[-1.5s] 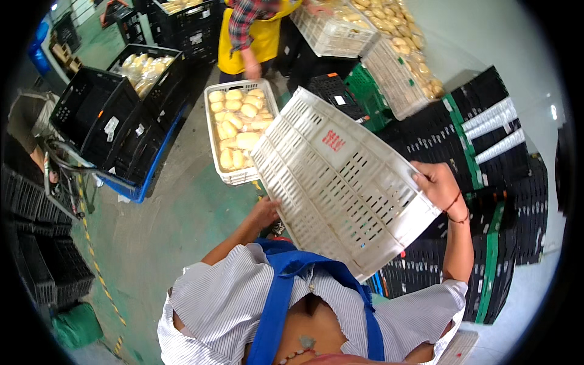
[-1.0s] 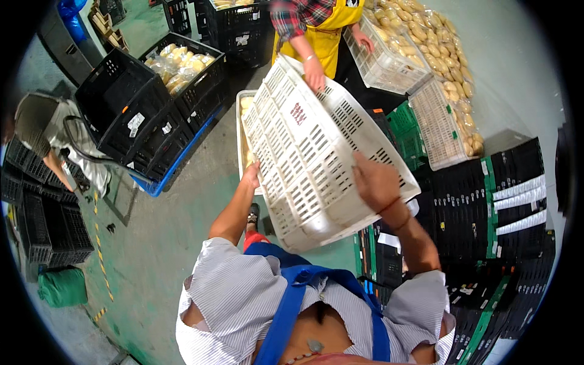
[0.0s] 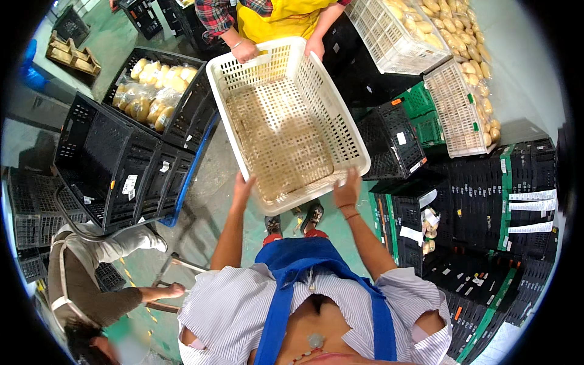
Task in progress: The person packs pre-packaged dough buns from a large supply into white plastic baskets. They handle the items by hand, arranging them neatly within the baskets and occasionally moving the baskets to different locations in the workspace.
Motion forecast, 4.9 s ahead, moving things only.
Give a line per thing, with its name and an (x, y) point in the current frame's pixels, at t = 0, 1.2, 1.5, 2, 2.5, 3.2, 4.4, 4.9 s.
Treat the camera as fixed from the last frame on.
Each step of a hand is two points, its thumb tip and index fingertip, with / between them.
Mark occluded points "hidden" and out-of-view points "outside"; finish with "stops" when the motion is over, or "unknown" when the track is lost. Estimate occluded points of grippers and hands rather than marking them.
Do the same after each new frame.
white plastic basket: (285, 130) (348, 125) (337, 124) (328, 120) (334, 128) (344, 137) (335, 107) (353, 100)
black crate with orange clips: (392, 141) (392, 141) (392, 141) (390, 142) (381, 155) (394, 244) (429, 179) hidden
left hand: (250, 176)/(242, 168) (288, 171)/(275, 159) (336, 183)/(326, 176) (327, 180)/(319, 176) (327, 177)/(317, 173) (336, 172)/(326, 167) (345, 151)/(335, 148) (353, 130)/(342, 125)
right hand: (336, 182)/(348, 168) (339, 177)/(344, 170) (392, 169)/(397, 168) (402, 147)/(403, 152) (388, 164)/(388, 171) (401, 256)/(400, 262) (404, 199)/(406, 199) (436, 107)/(431, 109)

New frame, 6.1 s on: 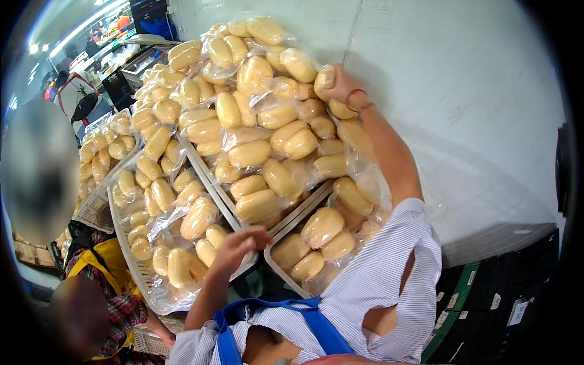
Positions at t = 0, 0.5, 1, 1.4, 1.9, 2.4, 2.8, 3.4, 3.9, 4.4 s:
clear bag of two round buns: (334, 93) (278, 164) (225, 224) (199, 279) (186, 325) outside outside (180, 364) (187, 364) (191, 364)
clear bag of two oval buns: (296, 66) (296, 66) (280, 58) (301, 62) (282, 142) (210, 320) (211, 361) (200, 364) (180, 346) (185, 342)
left hand: (253, 245)/(263, 233) (250, 177)/(266, 170) (212, 239)/(224, 226) (193, 293)/(203, 276) (196, 326)/(198, 309) outside outside (186, 356)/(184, 355) (192, 362)/(186, 354) (196, 355)/(187, 348)
right hand: (325, 88)/(331, 67) (289, 136)/(282, 106) (284, 60)/(292, 44) (308, 66)/(310, 46) (301, 124)/(281, 120) (215, 311)/(205, 306) (208, 356)/(209, 352) (196, 361)/(202, 358) (181, 346)/(186, 345) (185, 345)/(190, 338)

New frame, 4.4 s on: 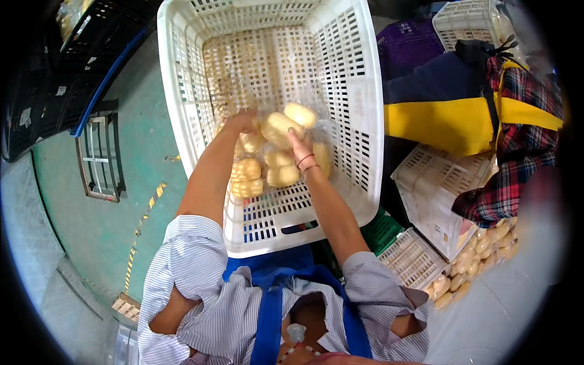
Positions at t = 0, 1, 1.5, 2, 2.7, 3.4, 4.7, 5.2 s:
clear bag of two round buns: (246, 139) (222, 126) stops
clear bag of two oval buns: (290, 125) (307, 123) (312, 127) hidden hidden hidden (285, 115) (285, 115)
clear bag of long buns: (461, 286) (461, 286) (461, 286) (461, 286) (463, 281) (469, 263) (413, 245) (225, 131)
clear bag of two plump buns: hidden hidden hidden hidden (446, 294) (447, 298) (457, 246) (351, 169)
left hand: (255, 135)/(254, 110) (291, 138)/(292, 110) (289, 137)/(295, 113) (378, 214)/(372, 215) (456, 285)/(454, 282) (478, 264)/(475, 258) (417, 261)/(416, 233) (230, 126)/(229, 122)
right hand: (291, 130)/(296, 130) (306, 118)/(299, 105) (293, 187)/(292, 182) (450, 303)/(451, 302) (457, 283)/(459, 289) (447, 300)/(459, 302) (464, 277)/(467, 266) (394, 188)/(391, 163)

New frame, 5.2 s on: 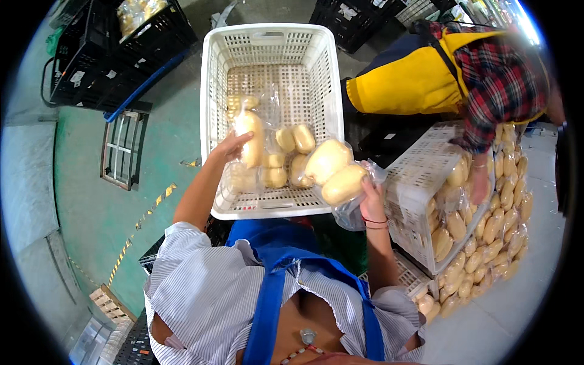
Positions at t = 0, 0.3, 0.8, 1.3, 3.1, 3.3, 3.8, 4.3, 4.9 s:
clear bag of long buns: (249, 139) (269, 116) (262, 112) (256, 123) (263, 108) stops
clear bag of two plump buns: (336, 172) (314, 138) (302, 108) (295, 118) (289, 109) stops
left hand: (254, 134)/(252, 134) (276, 116)/(271, 112) (260, 112)/(262, 114) (250, 125)/(252, 127) (267, 120)/(260, 110) (266, 125)/(260, 114) (271, 145)/(272, 134) (348, 180)/(341, 187) (452, 275)/(447, 272)
right hand: (364, 179)/(364, 164) (327, 143)/(335, 133) (315, 108)/(313, 111) (306, 123)/(302, 124) (277, 133)/(274, 118) (275, 132)/(271, 119) (299, 187)/(300, 172) (389, 275)/(394, 263) (486, 283)/(488, 281)

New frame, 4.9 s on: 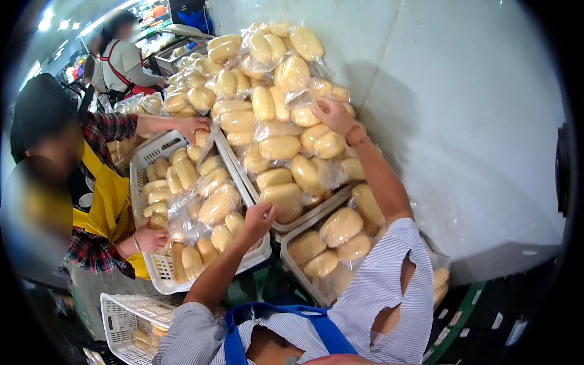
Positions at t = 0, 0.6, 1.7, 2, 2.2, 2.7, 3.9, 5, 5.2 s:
clear bag of two long buns: (291, 75) (289, 76) (219, 189) (197, 259) (180, 299) (167, 363) (164, 355) (131, 341) (131, 340)
clear bag of two oblong buns: (266, 48) (266, 48) (319, 64) (299, 124) (264, 168) (175, 325) (140, 304) stops
left hand: (276, 209)/(274, 217) (250, 116)/(257, 120) (193, 191)/(213, 179) (178, 258)/(189, 242) (167, 301)/(175, 283) outside/(167, 359) (172, 354)/(177, 353) (138, 342)/(134, 343) (145, 340)/(139, 339)
right hand: (313, 110)/(317, 102) (286, 75)/(303, 66) (338, 72)/(332, 68) (326, 123)/(317, 122) (291, 170)/(287, 159) (181, 316)/(178, 309) (139, 301)/(140, 294) (142, 340)/(143, 334) (138, 336)/(138, 331)

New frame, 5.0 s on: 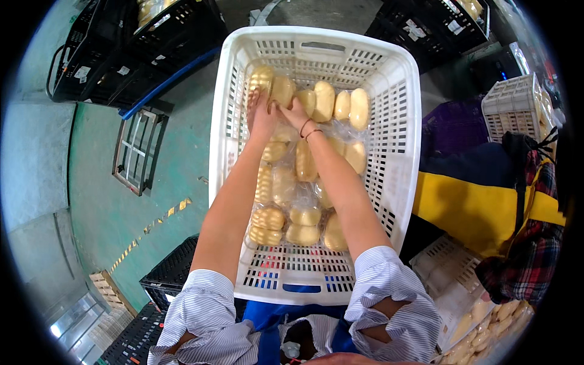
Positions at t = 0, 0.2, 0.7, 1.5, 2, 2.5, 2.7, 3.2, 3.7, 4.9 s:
clear bag of two long buns: (271, 89) (274, 89) (297, 115) stops
clear bag of two large long buns: hidden hidden hidden hidden hidden hidden hidden hidden (458, 349) (422, 329)
left hand: (273, 105)/(263, 89) (275, 110)/(272, 96) (363, 198)/(365, 185) (447, 349)/(448, 342) (443, 347)/(446, 340) (450, 356)/(453, 351) (451, 359)/(450, 354) outside (471, 344)/(467, 336) (405, 335)/(420, 309)
right hand: (275, 106)/(286, 103) (289, 107)/(299, 104) (424, 336)/(419, 325) unknown

